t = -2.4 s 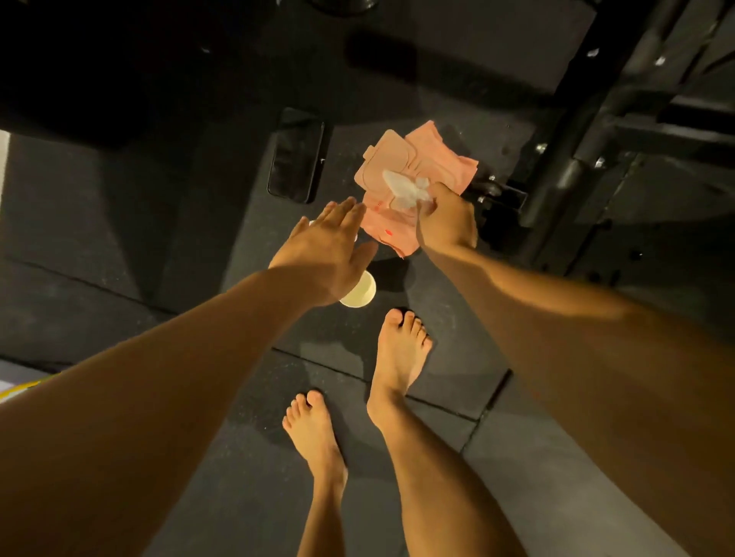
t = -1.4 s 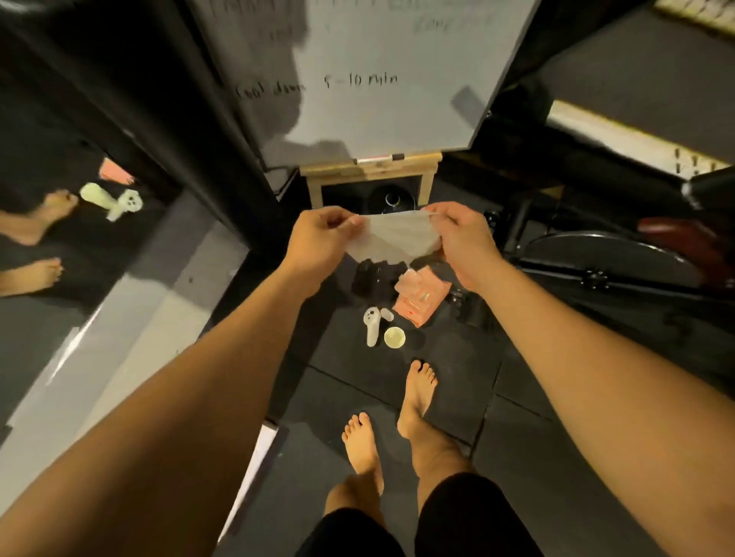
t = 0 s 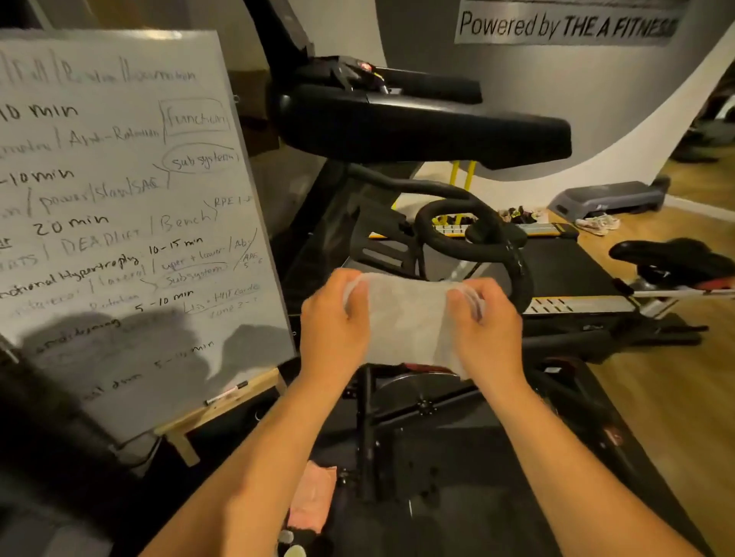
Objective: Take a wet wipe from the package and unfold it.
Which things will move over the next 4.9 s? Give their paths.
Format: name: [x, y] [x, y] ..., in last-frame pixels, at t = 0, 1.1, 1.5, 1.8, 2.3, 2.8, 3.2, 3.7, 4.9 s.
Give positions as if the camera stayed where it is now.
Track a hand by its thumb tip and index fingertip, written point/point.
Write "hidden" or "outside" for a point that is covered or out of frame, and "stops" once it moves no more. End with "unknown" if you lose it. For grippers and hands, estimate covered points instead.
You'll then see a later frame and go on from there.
white wet wipe: [408, 322] [466, 332] [381, 324] [473, 322] [453, 333] [469, 304] [513, 287] [461, 284] [435, 293]
left hand: [360, 281]/[365, 278] [446, 325]/[451, 290] [373, 295]/[376, 279] [446, 324]/[428, 284] [455, 316]/[449, 276] [444, 314]/[441, 272] [462, 301]/[450, 261] [450, 265]/[446, 233] [419, 317]/[420, 282]
right hand: [457, 288]/[454, 290] [468, 322]/[464, 303] [387, 313]/[383, 292] [504, 330]/[491, 304] [461, 327]/[449, 311] [434, 318]/[426, 307] [529, 284]/[530, 283] [450, 313]/[445, 316] [432, 317]/[421, 299]

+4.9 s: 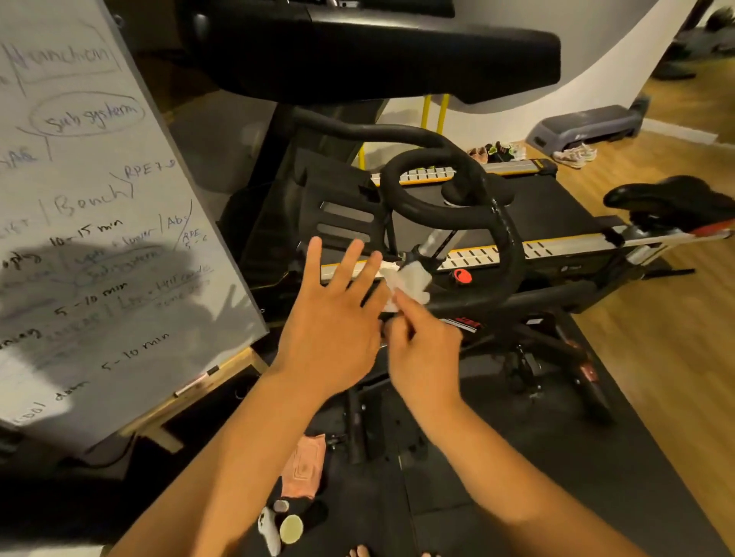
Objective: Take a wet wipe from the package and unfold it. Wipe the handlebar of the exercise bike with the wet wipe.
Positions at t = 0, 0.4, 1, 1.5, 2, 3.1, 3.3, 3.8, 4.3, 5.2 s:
white wet wipe: [407, 284] [349, 300] [407, 323] [387, 321] [398, 319] [357, 303] [428, 309] [438, 308] [505, 267] [495, 222]
left hand: [388, 320]/[387, 271] [327, 307]/[344, 267] [402, 346]/[389, 292] [338, 300]/[345, 310] [372, 320]/[349, 302] [322, 292]/[320, 296] [373, 325]/[386, 321] [396, 323]/[395, 294] [460, 287]/[466, 276] [474, 260]/[482, 235]
right hand: [405, 315]/[391, 293] [335, 320]/[315, 285] [425, 310]/[406, 299] [402, 270]/[396, 274] [432, 294]/[433, 286] [379, 264]/[382, 275] [460, 270]/[454, 273] [459, 273]/[475, 290] [522, 219]/[526, 228] [480, 170]/[485, 176]

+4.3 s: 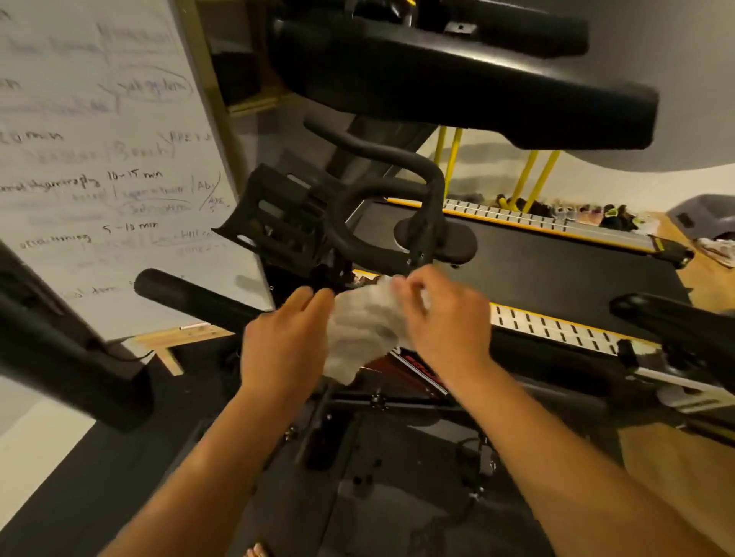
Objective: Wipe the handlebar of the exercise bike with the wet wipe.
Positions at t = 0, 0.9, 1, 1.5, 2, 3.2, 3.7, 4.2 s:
white wet wipe: [365, 324] [404, 275] [406, 248] [394, 279] [404, 250] [401, 226] [429, 243] [433, 216]
left hand: [316, 325]/[319, 316] [358, 305]/[370, 282] [367, 267]/[376, 247] [380, 277]/[376, 278] [389, 251]/[393, 257] [399, 211]/[384, 149] [431, 195]/[423, 199] [426, 186]/[426, 169]
right hand: [397, 278]/[408, 291] [418, 216]/[428, 224] [424, 197]/[434, 205] [409, 245]/[419, 256] [420, 231]/[422, 242] [433, 217]/[445, 178] [452, 198]/[450, 200] [449, 178]/[453, 179]

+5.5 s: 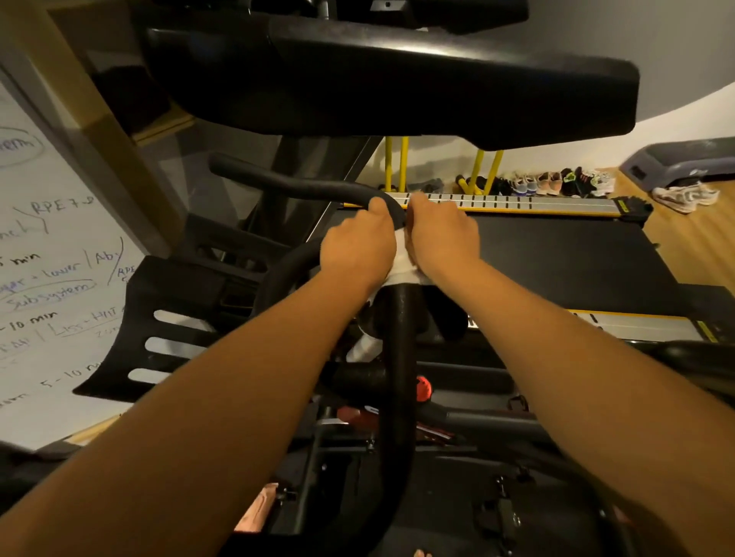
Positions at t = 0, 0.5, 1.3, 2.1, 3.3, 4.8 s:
white wet wipe: [402, 260] [423, 420] [393, 298] [384, 340] [481, 339] [351, 305]
left hand: [381, 221]/[374, 210] [422, 396]/[418, 376] [365, 415]/[364, 336] [340, 426]/[363, 351] [297, 418]/[290, 329] [378, 369]/[347, 315]
right hand: [415, 216]/[419, 210] [420, 395]/[420, 385] [399, 317]/[404, 331] [384, 357]/[380, 348] [491, 288]/[496, 299] [353, 297]/[351, 300]

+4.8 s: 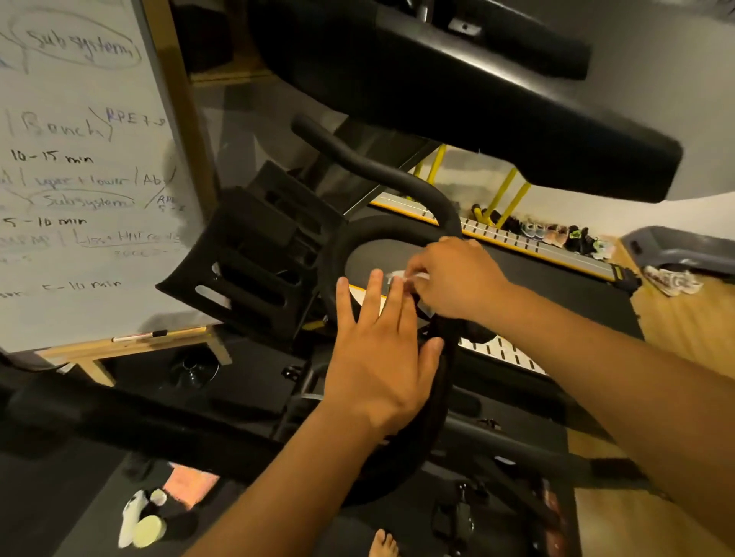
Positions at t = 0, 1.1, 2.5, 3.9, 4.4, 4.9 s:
white wet wipe: [404, 279] [428, 229] [446, 213] [436, 202] [450, 211] [463, 238]
left hand: [437, 333]/[408, 284] [409, 239]/[395, 196] [425, 235]/[410, 185] [432, 208]/[405, 178] [420, 207]/[405, 180] [420, 207]/[411, 182]
right hand: [410, 272]/[404, 275] [446, 223]/[433, 227] [455, 221]/[460, 232] [445, 201]/[434, 192] [458, 208]/[450, 199] [465, 222]/[456, 203]

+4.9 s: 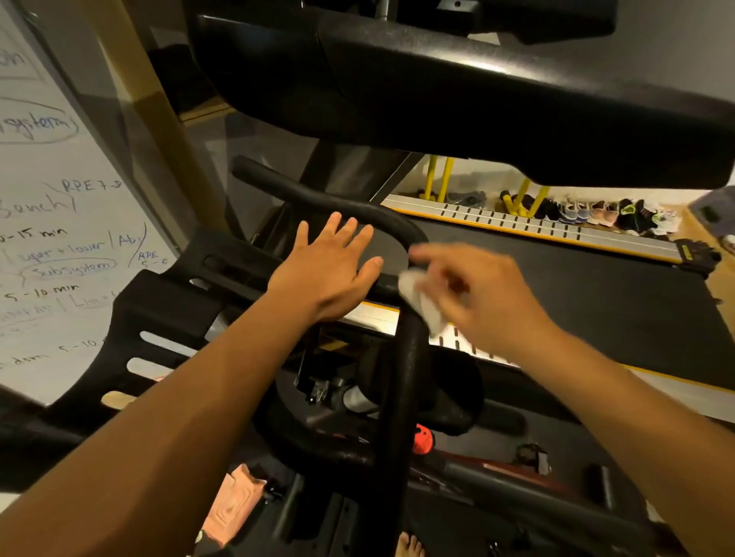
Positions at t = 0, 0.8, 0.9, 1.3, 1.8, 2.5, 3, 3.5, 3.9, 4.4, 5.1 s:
white wet wipe: [420, 299] [396, 247] [375, 225] [261, 168] [343, 203] [329, 195] [291, 179] [247, 165] [313, 189] [387, 253] [409, 271]
left hand: [375, 254]/[369, 220] [350, 242]/[333, 198] [344, 239]/[317, 194] [333, 227]/[296, 180] [337, 230]/[300, 188] [338, 233]/[301, 197] [335, 232]/[293, 202] [337, 232]/[295, 199] [336, 230]/[295, 201] [341, 232]/[305, 205] [342, 230]/[310, 205]
right hand: [420, 278]/[408, 253] [398, 226]/[391, 225] [375, 209]/[367, 199] [260, 152]/[250, 149] [343, 195]/[342, 199] [327, 181]/[321, 181] [290, 193]/[293, 205] [250, 157]/[250, 174] [291, 194]/[286, 198] [395, 252]/[381, 251] [409, 297]/[400, 281]

